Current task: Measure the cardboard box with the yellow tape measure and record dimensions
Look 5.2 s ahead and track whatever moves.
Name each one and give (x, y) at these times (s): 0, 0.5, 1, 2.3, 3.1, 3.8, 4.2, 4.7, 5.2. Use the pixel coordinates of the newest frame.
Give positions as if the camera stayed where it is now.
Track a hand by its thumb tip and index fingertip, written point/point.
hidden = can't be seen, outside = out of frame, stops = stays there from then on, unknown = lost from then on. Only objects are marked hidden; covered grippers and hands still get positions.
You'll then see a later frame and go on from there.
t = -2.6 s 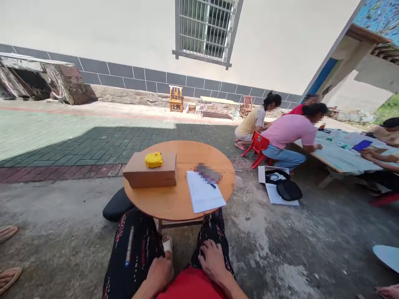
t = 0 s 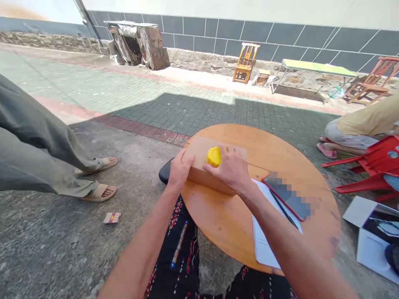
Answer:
brown cardboard box: (206, 164) (220, 192) (224, 188) stops
yellow tape measure: (214, 156) (289, 213) (292, 214) (300, 294) (291, 267) (278, 295) outside (329, 226) (297, 177)
left hand: (194, 155)/(192, 149) (186, 199)/(181, 183) (193, 204)/(187, 190) (244, 251)/(257, 247) (253, 278)/(254, 278) (250, 279)/(240, 293) (214, 246)/(202, 260) (190, 185)/(178, 197) (198, 154)/(189, 160)
right hand: (206, 164)/(218, 148) (304, 211)/(289, 199) (301, 213)/(289, 199) outside/(300, 266) (325, 274)/(293, 254) outside/(271, 275) outside/(306, 268) (354, 245)/(324, 210) (303, 178)/(297, 168)

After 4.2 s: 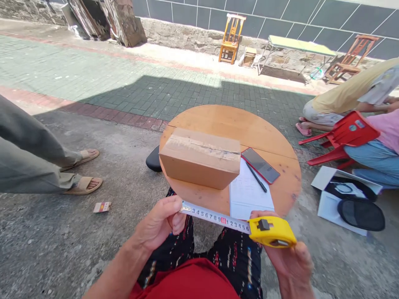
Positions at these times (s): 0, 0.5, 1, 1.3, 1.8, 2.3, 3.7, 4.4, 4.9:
yellow tape measure: (272, 232) (283, 178) (262, 142) (261, 143) (260, 148) (261, 148) (268, 165) (224, 204) (180, 203)
left hand: (184, 202)/(177, 216) (157, 151)/(148, 164) (171, 128)/(163, 135) (173, 133)/(168, 141) (177, 133)/(168, 142) (177, 132)/(171, 141) (157, 142)/(152, 153) (215, 124)/(212, 133) (213, 134)/(212, 141)
right hand: (299, 245)/(264, 213) (292, 185)/(279, 166) (265, 142)/(262, 135) (263, 145)/(258, 139) (263, 152)/(258, 145) (263, 152)/(260, 143) (269, 171)/(267, 157) (212, 209)/(221, 181) (199, 197)/(202, 177)

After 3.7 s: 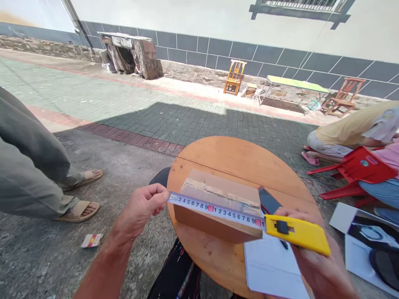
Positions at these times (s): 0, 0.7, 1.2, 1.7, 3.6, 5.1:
yellow tape measure: (297, 234) (249, 290) (195, 286) (193, 236) outside outside
left hand: (172, 193)/(165, 203) (231, 174)/(228, 182) (228, 182)/(226, 187) (228, 178)/(225, 185) unknown
right hand: (300, 245)/(293, 221) outside/(241, 247) (221, 284)/(218, 240) (198, 270)/(208, 232) outside/(243, 274) outside

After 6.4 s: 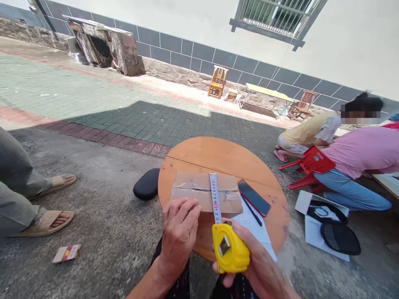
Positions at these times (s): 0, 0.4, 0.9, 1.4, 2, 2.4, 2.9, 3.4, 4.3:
brown cardboard box: (204, 194) (204, 194) (207, 185) (202, 177) (200, 183) (200, 182) (202, 183) (203, 183) (205, 180)
yellow tape measure: (230, 248) (229, 248) (242, 266) (231, 239) (221, 213) (219, 210) (217, 229) (218, 231) (227, 295)
left hand: (194, 212)/(203, 208) (194, 212)/(203, 208) (200, 170)/(204, 172) (200, 163)/(203, 157) (181, 197)/(176, 182) (185, 193)/(183, 184) (185, 193)/(183, 184) (186, 193)/(183, 184) (188, 211)/(187, 195)
right hand: (230, 220)/(216, 223) (229, 220)/(214, 224) (248, 252)/(232, 235) unknown

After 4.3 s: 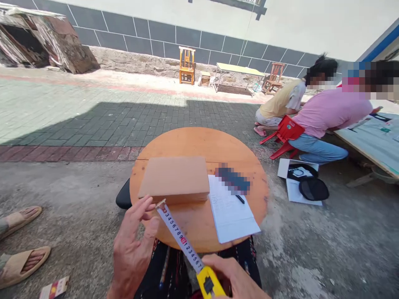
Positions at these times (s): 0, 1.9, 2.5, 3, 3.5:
yellow tape measure: (211, 284) (177, 164) stops
black pen: (238, 196) (237, 193) (234, 188) (235, 252) (221, 275)
left hand: (155, 217)/(152, 200) (192, 260)/(195, 258) (195, 195)/(191, 192) (217, 240)/(219, 228) (209, 277)/(218, 264)
right hand: outside/(197, 274) (243, 195)/(239, 196) (242, 197)/(237, 194) (258, 222)/(255, 212) (240, 264)/(235, 259)

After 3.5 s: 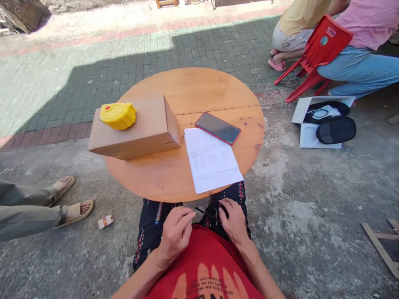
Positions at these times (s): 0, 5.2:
black pen: (206, 214) (278, 198)
left hand: (191, 217)/(200, 208) (251, 283)/(253, 242)
right hand: (224, 207)/(219, 203) (267, 187)/(262, 181)

